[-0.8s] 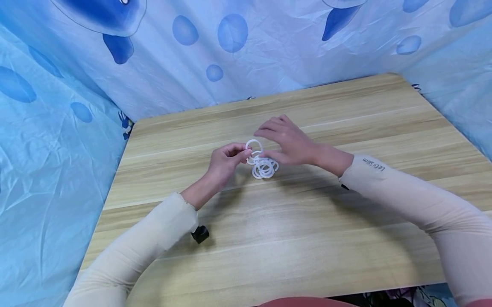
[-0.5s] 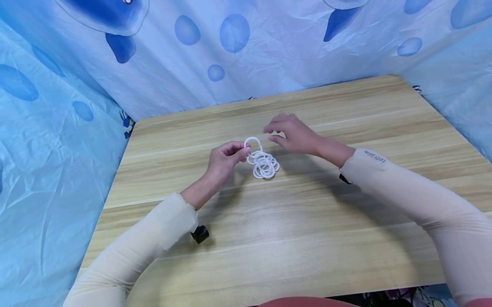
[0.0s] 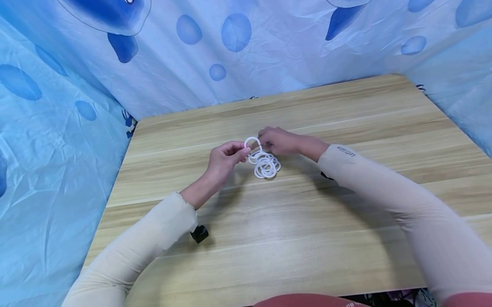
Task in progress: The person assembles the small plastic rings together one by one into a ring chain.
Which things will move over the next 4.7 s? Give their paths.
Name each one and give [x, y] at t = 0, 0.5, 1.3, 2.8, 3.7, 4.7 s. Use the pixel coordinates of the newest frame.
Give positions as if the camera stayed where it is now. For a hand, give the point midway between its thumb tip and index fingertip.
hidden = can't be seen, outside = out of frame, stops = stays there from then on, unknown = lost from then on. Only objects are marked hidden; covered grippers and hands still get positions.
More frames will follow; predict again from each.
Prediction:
white plastic C-shaped ring: hidden hidden [274, 150] [276, 141] [264, 151] [251, 148]
right hand: [255, 148] [258, 155] [271, 150] [272, 142] [262, 150] [273, 133]

